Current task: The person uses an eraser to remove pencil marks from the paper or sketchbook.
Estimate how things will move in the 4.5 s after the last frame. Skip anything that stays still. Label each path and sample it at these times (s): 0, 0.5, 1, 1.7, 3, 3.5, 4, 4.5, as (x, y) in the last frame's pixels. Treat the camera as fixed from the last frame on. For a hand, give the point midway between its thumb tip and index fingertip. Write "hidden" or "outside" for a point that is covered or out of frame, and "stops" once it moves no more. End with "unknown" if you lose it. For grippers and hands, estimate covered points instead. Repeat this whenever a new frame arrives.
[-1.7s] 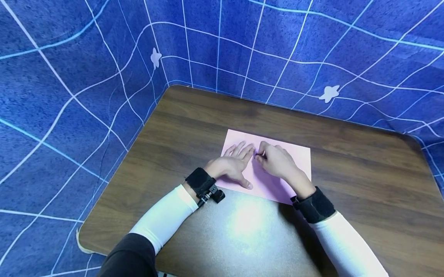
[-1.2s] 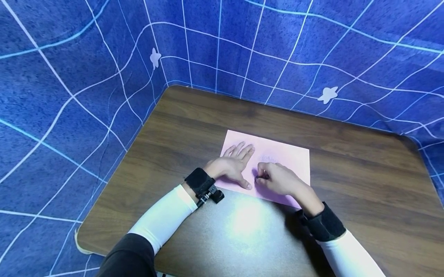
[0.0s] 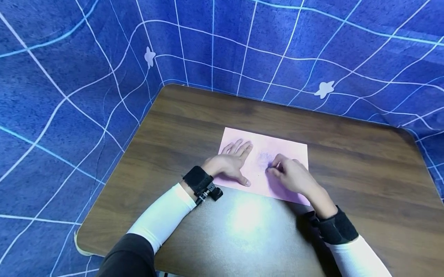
small dark eraser: (270, 168) (280, 169) (281, 157) (278, 165) (267, 167) (282, 164) (268, 161) (263, 159)
right hand: (266, 171) (275, 170) (278, 157) (275, 167) (261, 170) (276, 166) (263, 162) (256, 161)

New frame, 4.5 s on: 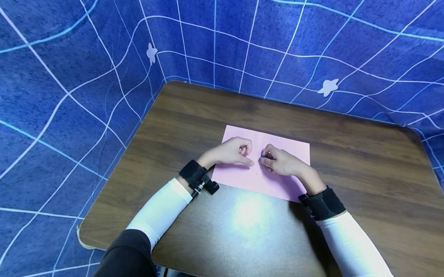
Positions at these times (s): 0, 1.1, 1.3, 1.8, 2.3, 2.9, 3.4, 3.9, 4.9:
small dark eraser: (264, 157) (267, 163) (280, 163) (270, 161) (265, 163) (281, 162) (265, 160) (270, 161) (263, 160)
left hand: (243, 160) (233, 156) (233, 156) (234, 157) (248, 161) (248, 155) stops
right hand: (258, 160) (262, 165) (272, 165) (264, 162) (258, 165) (273, 164) (259, 162) (263, 164) (255, 163)

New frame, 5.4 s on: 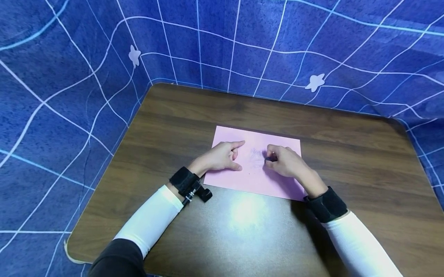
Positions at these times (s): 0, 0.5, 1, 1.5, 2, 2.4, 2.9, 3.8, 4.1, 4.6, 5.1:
small dark eraser: (269, 159) (276, 158) (249, 162) (270, 161) (278, 162) (253, 164) (263, 164) (268, 163) (255, 162) (271, 163) (277, 163)
right hand: (263, 162) (270, 161) (243, 166) (263, 165) (269, 164) (245, 167) (257, 167) (260, 165) (248, 166) (264, 168) (269, 167)

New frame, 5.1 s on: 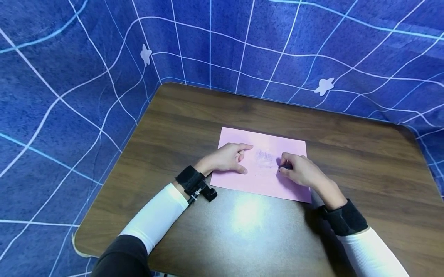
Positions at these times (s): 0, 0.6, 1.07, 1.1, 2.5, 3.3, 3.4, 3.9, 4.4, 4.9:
small dark eraser: (284, 165) (261, 163) (270, 164) (272, 164) (261, 162) (284, 163) (284, 163) (264, 158) (263, 161) (283, 164)
right hand: (277, 169) (254, 166) (264, 168) (265, 168) (255, 166) (277, 167) (276, 166) (258, 160) (257, 164) (276, 168)

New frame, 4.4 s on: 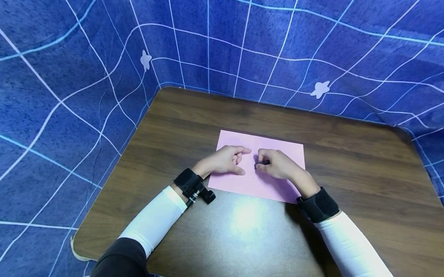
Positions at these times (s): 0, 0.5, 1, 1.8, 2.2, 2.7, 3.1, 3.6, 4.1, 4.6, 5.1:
small dark eraser: (261, 163) (281, 165) (279, 165) (264, 163) (281, 164) (276, 162) (257, 159) (266, 160) (282, 160) (271, 157) (260, 158)
right hand: (255, 166) (274, 169) (271, 167) (258, 166) (274, 168) (269, 164) (250, 162) (260, 163) (275, 163) (265, 160) (254, 162)

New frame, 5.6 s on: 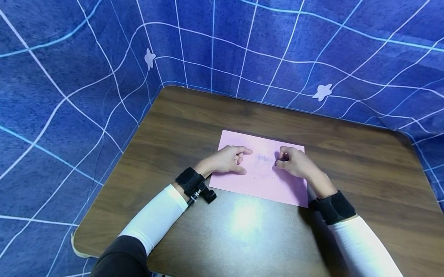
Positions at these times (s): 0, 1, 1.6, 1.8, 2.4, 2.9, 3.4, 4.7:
small dark eraser: (280, 160) (261, 159) (271, 161) (277, 161) (275, 160) (266, 159) (279, 160) (274, 159)
right hand: (274, 163) (255, 161) (266, 163) (271, 164) (269, 162) (260, 161) (273, 162) (268, 162)

